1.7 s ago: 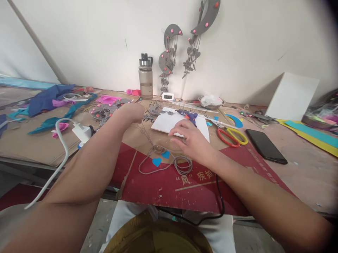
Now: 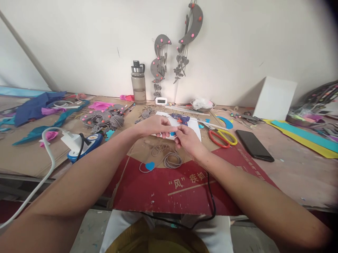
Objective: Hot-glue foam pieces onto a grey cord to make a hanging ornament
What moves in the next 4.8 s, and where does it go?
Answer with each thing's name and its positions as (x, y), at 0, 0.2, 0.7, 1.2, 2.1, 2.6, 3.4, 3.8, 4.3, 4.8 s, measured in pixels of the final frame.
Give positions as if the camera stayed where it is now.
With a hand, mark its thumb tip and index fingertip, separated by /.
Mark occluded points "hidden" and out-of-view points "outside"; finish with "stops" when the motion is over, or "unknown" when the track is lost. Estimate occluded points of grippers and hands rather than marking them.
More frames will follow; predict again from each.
small blue foam heart: (173, 133) (173, 130) (169, 118) (163, 110) (167, 109) (166, 115) (176, 122) (176, 121) (176, 124) (167, 119)
grey cord: (161, 152) (162, 152) (161, 151) (161, 150) (166, 147) (169, 150) stops
left hand: (178, 128)/(171, 134) (175, 130)/(171, 131) (173, 123)/(170, 125) (166, 111)/(162, 113) (170, 110)/(166, 112) (170, 116)/(168, 119) (177, 126)/(177, 124) (178, 122)/(177, 123) (177, 123)/(177, 123) (171, 120)/(168, 120)
right hand: (174, 130)/(174, 133) (176, 127)/(176, 129) (178, 133)/(176, 135) (178, 122)/(178, 123) (173, 126)/(178, 110) (181, 120)/(180, 122) (180, 123)/(180, 123) (181, 121)/(181, 124) (182, 121)/(182, 124) (177, 128)/(176, 129)

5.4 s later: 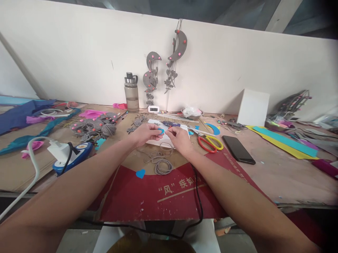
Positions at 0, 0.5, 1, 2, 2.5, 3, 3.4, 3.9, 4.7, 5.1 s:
small blue foam heart: (162, 131) (144, 117) (156, 130) (156, 133) (155, 135) (154, 131) (150, 122) stops
blue hot glue gun: (171, 124) (171, 124) (171, 124) (171, 125) (177, 116) (175, 120) (176, 115) (170, 118) (168, 120) (168, 120)
left hand: (164, 132)/(162, 133) (147, 117)/(144, 119) (158, 131)/(157, 132) (156, 136)/(156, 135) (155, 136)/(154, 136) (155, 132)/(154, 132) (153, 122)/(152, 124) (152, 121)/(149, 122) stops
right hand: (166, 132)/(167, 136) (163, 134)/(159, 139) unknown

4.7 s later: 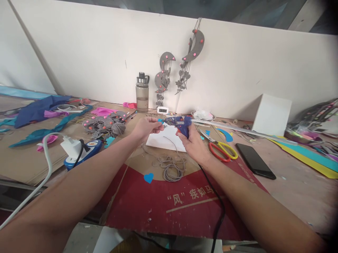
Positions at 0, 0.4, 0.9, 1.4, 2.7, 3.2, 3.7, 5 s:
small blue foam heart: (161, 121) (161, 121) (161, 121) (161, 122) (161, 122) (161, 121) (162, 120) (168, 127)
left hand: (163, 123)/(159, 123) (163, 123)/(160, 123) (163, 123)/(160, 124) (163, 123)/(160, 124) (164, 123)/(160, 124) (164, 121)/(161, 123) (164, 121)/(161, 123) (170, 128)/(169, 129)
right hand: (180, 133)/(180, 123) (180, 133)/(181, 121) (180, 133)/(181, 120) (180, 133)/(181, 120) (181, 133)/(182, 119) (184, 130)/(184, 128) (182, 130)/(184, 127) (175, 126)/(175, 128)

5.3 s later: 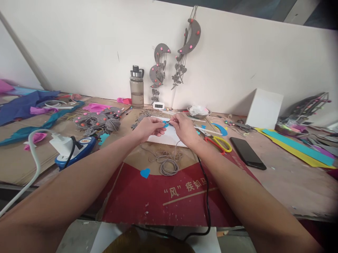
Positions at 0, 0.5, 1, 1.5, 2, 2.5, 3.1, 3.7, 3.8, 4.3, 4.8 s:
left hand: (168, 125)/(166, 126) (169, 126)/(166, 127) (170, 128)/(168, 128) (171, 129)/(167, 129) (168, 127)/(165, 128) (170, 129)/(166, 131) (166, 126)/(164, 127) (167, 131)/(166, 132) (167, 131)/(166, 133) (165, 126)/(163, 128) (165, 125)/(164, 127)

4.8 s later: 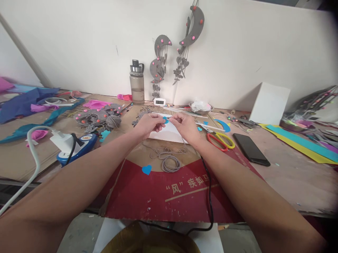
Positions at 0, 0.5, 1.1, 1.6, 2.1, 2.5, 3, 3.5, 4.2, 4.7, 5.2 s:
small blue foam heart: (166, 120) (167, 120) (167, 120) (168, 121) (167, 121) (167, 121) (168, 121) (167, 121) (166, 120) (168, 121) (166, 127)

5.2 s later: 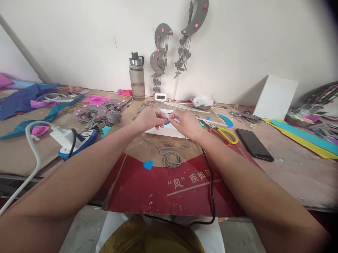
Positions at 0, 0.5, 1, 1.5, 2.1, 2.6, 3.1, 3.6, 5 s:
small blue foam heart: (167, 122) (167, 117) (169, 116) (167, 118) (137, 91) (144, 92) (158, 104) (154, 107) (155, 104)
grey cord: (170, 150) (169, 150) (170, 149) (169, 149) (160, 146) (157, 144) (160, 146) stops
blue hot glue gun: hidden hidden hidden hidden (179, 118) (183, 118) (186, 113) (186, 102) (177, 105)
left hand: (168, 122)/(167, 123) (167, 117)/(166, 118) (170, 117)/(169, 115) (171, 115)/(167, 116) (137, 88)/(135, 90) (143, 89)/(142, 91) (158, 100)/(157, 104) (156, 105)/(153, 106) (155, 101)/(153, 104)
right hand: (170, 119)/(170, 121) (171, 116)/(171, 118) (173, 115)/(172, 117) (172, 115)/(171, 117) (170, 111)/(170, 116) (184, 114)/(186, 118) (187, 120)/(191, 115) (184, 110)/(187, 107) (173, 115)/(175, 103)

